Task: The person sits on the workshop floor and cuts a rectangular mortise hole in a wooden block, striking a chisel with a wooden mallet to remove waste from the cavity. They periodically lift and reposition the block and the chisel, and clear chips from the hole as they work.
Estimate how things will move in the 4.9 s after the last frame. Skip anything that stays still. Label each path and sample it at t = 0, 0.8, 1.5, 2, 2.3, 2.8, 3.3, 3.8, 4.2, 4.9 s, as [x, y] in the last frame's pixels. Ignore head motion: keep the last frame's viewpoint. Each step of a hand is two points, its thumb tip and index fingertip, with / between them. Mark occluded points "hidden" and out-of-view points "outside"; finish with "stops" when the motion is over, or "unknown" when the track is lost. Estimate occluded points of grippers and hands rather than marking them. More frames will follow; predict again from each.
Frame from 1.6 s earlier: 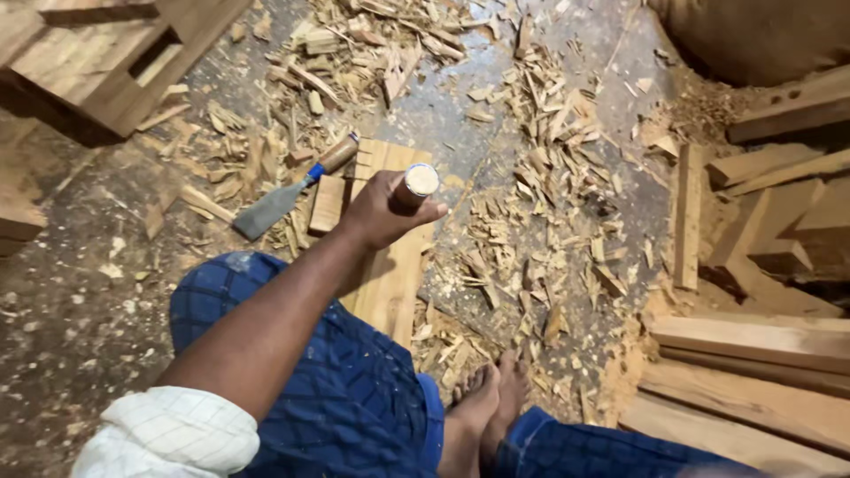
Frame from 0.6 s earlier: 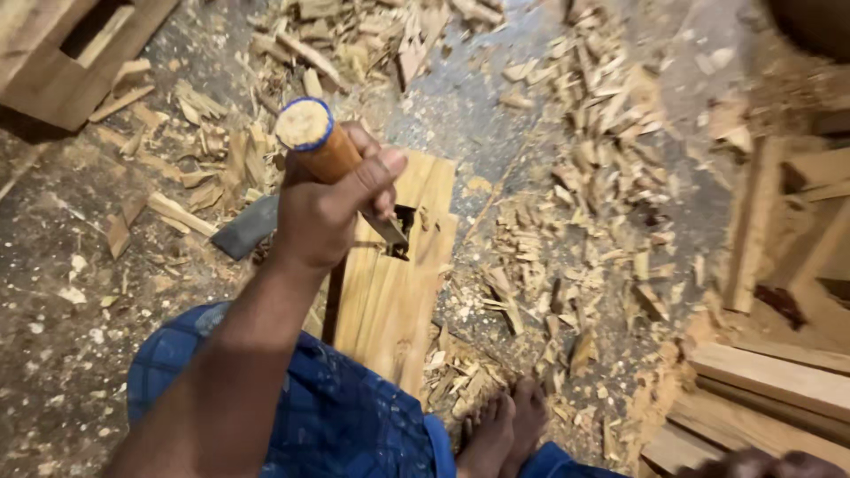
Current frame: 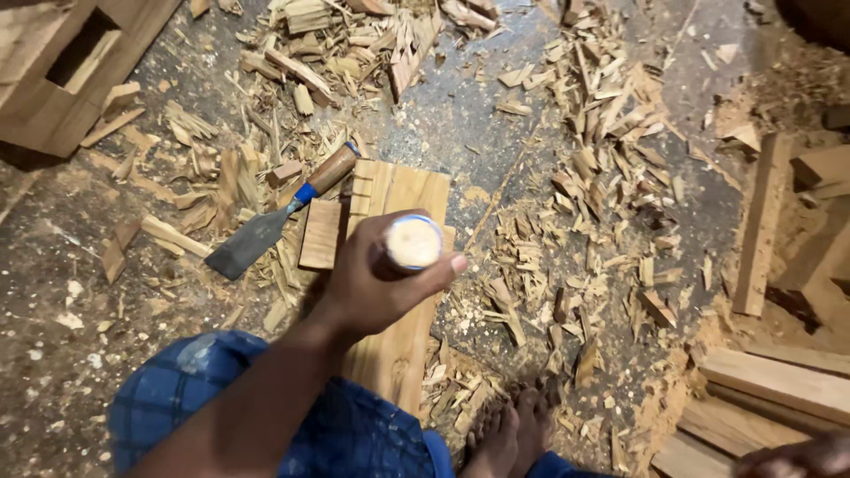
narrow chisel with orange wooden handle: [404, 250] [412, 261] [424, 200] [541, 288] [563, 290] [556, 315] stops
wide chisel with brown wooden handle: [287, 210] [287, 210] [287, 210] [287, 210] [287, 210] [287, 210] [325, 163] [302, 133] [318, 172] [389, 228]
long wooden mallet: hidden [523, 295] [476, 397] [492, 431] [492, 431] [492, 431] [477, 404] [480, 419] [483, 418] [488, 426]
left hand: [461, 261]/[436, 265] [446, 263]/[433, 234] [458, 175]/[434, 174] [451, 252]/[379, 188] [506, 330]/[517, 267] [389, 142]/[396, 116] [344, 175]/[301, 155] [311, 55]/[292, 66] [286, 64]/[294, 105] [399, 152]/[379, 157]
right hand: [534, 402]/[521, 394] [542, 391]/[584, 261] [467, 446]/[497, 386] [517, 314]/[523, 318] [552, 319]/[560, 321] [479, 365]/[495, 337] [466, 469]/[500, 402] outside/[502, 404] outside/[501, 411] outside/[502, 416]

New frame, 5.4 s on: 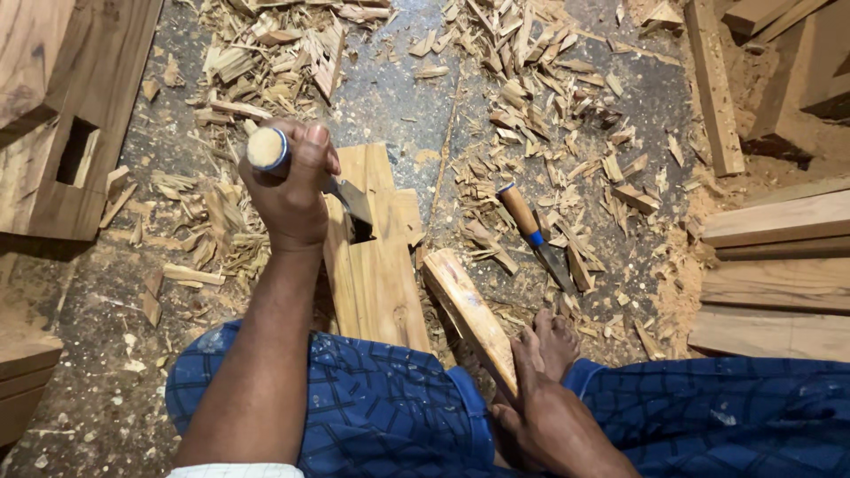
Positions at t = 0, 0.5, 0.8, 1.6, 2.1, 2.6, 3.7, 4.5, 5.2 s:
wide chisel with brown wooden handle: [308, 175] [314, 182] [319, 183] [344, 161] [318, 157] [327, 165] [369, 183] [360, 171] [353, 162]
long wooden mallet: [481, 332] [494, 335] [589, 234] [717, 159] [510, 134] [618, 147] hidden [360, 183] [448, 244]
left hand: [318, 131]/[310, 144] [334, 136]/[327, 157] [353, 139]/[339, 158] [391, 154]/[377, 164] [341, 118]/[331, 134] [366, 140]/[353, 145] [416, 180]/[399, 184] [423, 191]/[405, 164] [397, 158]/[397, 149]
right hand: [500, 411]/[520, 336] [514, 384]/[535, 307] [576, 350]/[606, 270] [543, 210]/[584, 174] [586, 274]/[617, 218] [612, 258]/[654, 206] [558, 256]/[626, 147] [506, 261]/[474, 181] [506, 326]/[523, 228]

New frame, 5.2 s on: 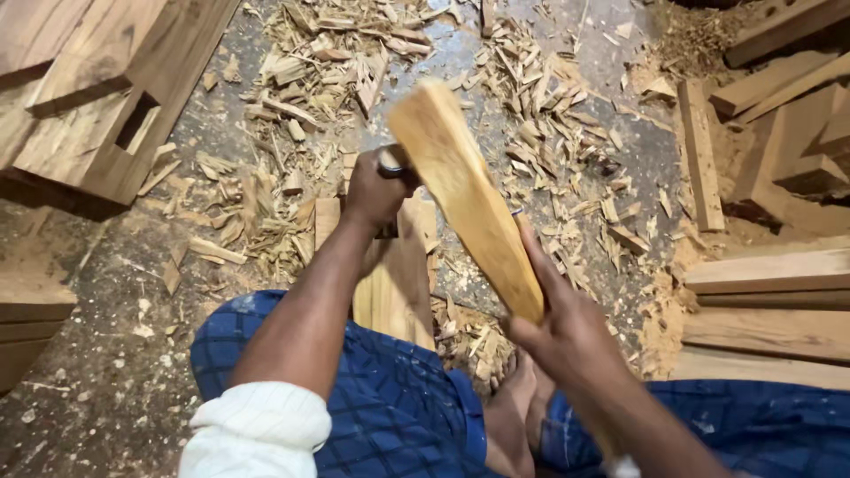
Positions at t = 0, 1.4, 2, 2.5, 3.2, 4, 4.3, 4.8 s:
wide chisel with brown wooden handle: [390, 170] [392, 173] [406, 167] [407, 152] [354, 164] hidden hidden [436, 158]
long wooden mallet: [489, 232] [552, 314] [743, 220] [418, 189] [639, 148] [460, 213] [442, 180] [496, 374]
left hand: [427, 173]/[427, 166] [436, 171]/[415, 181] [447, 163]/[429, 170] [444, 164]/[427, 157] [375, 141]/[364, 142] [430, 194]/[419, 182] [432, 186]/[422, 168] [472, 156]/[467, 159]
right hand: [514, 330]/[536, 245] [558, 373]/[579, 306] [672, 299]/[791, 169] [488, 271]/[489, 169] [599, 249]/[693, 132] [498, 266]/[489, 164] [490, 259]/[503, 152] [507, 433]/[525, 353]

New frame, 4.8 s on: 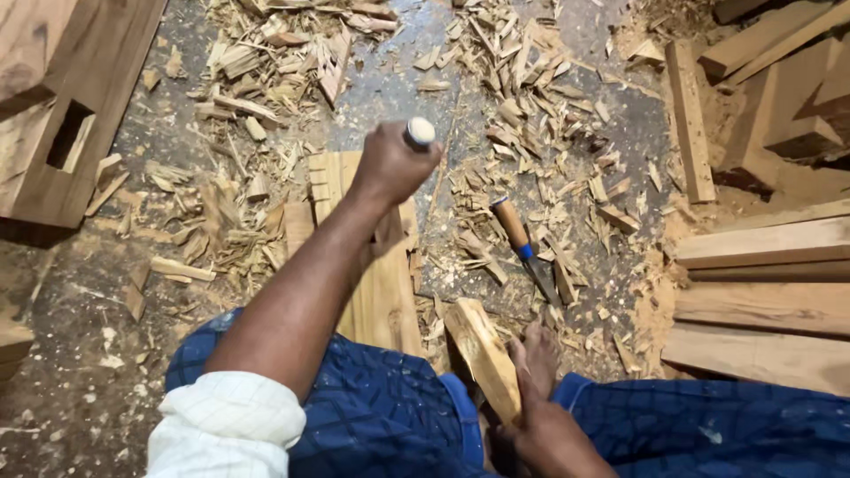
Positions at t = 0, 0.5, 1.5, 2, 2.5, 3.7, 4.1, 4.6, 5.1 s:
wide chisel with brown wooden handle: [409, 153] [320, 160] [343, 148] [354, 143] [404, 163] [392, 172] [411, 188] [377, 179] [344, 169]
left hand: [448, 148]/[443, 151] [343, 101]/[331, 116] [431, 177]/[407, 146] [400, 138]/[382, 138] [436, 158]/[424, 159] [425, 168]/[414, 178] [439, 189]/[430, 178] [434, 175]/[432, 158] [389, 149]/[378, 143]
right hand: [503, 430]/[517, 347] [500, 424]/[513, 341] [294, 174]/[297, 110] [511, 392]/[527, 322] [552, 248]/[554, 190] [485, 56]/[467, 109] [314, 157]/[353, 182] [332, 181]/[369, 197] [511, 385]/[518, 331]

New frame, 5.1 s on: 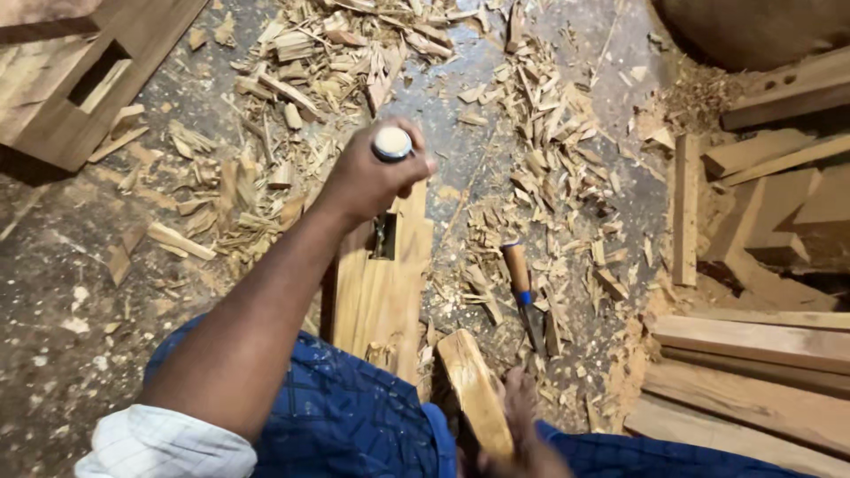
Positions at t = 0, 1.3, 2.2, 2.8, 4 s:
wide chisel with brown wooden handle: [386, 179] [368, 127] [433, 189] [430, 189] [424, 209]
long wooden mallet: [479, 401] [468, 390] [477, 377] [529, 351] [496, 239]
left hand: [437, 170]/[426, 162] [384, 134]/[368, 69] [482, 219]/[456, 203] [472, 218]/[454, 195] [445, 231]/[437, 220]
right hand: [492, 423]/[504, 368] [475, 454]/[510, 375] [488, 449]/[513, 368] [530, 422]/[548, 382] [515, 342]/[539, 279]

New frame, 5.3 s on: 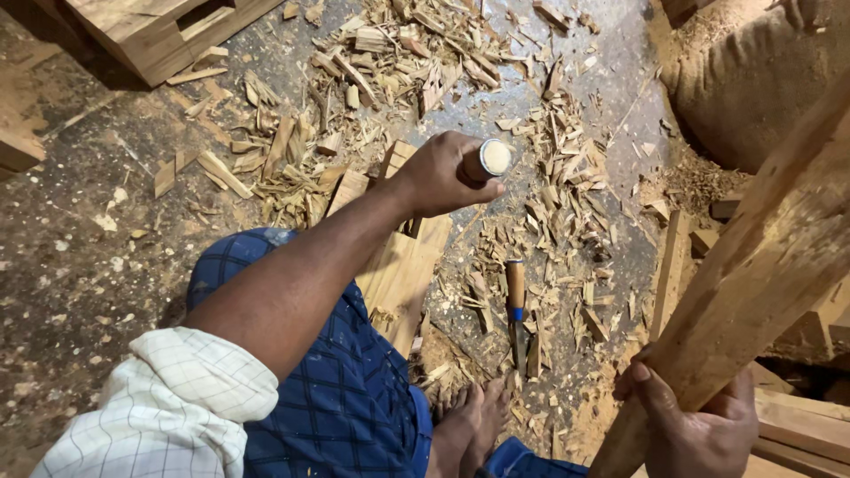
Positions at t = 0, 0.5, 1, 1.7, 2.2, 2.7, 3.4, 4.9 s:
wide chisel with brown wooden handle: [478, 166] [484, 165] [480, 166] [456, 166] [426, 179] [433, 135] [486, 189] [484, 174]
long wooden mallet: [737, 292] [739, 328] [733, 341] [723, 256] [533, 257] [476, 369] [453, 384] [457, 379]
left hand: [500, 195]/[485, 182] [498, 193]/[488, 182] [502, 196]/[491, 175] [484, 191]/[471, 175] [454, 191]/[444, 169] [482, 134]/[456, 140] [512, 217]/[500, 198] [510, 204]/[493, 182]
right hand: [643, 367]/[681, 343] [658, 371]/[694, 349] [663, 364]/[700, 343] [638, 322]/[686, 271] [508, 342]/[532, 304] [454, 445]/[475, 385] [450, 458]/[474, 395] [454, 447]/[478, 396]

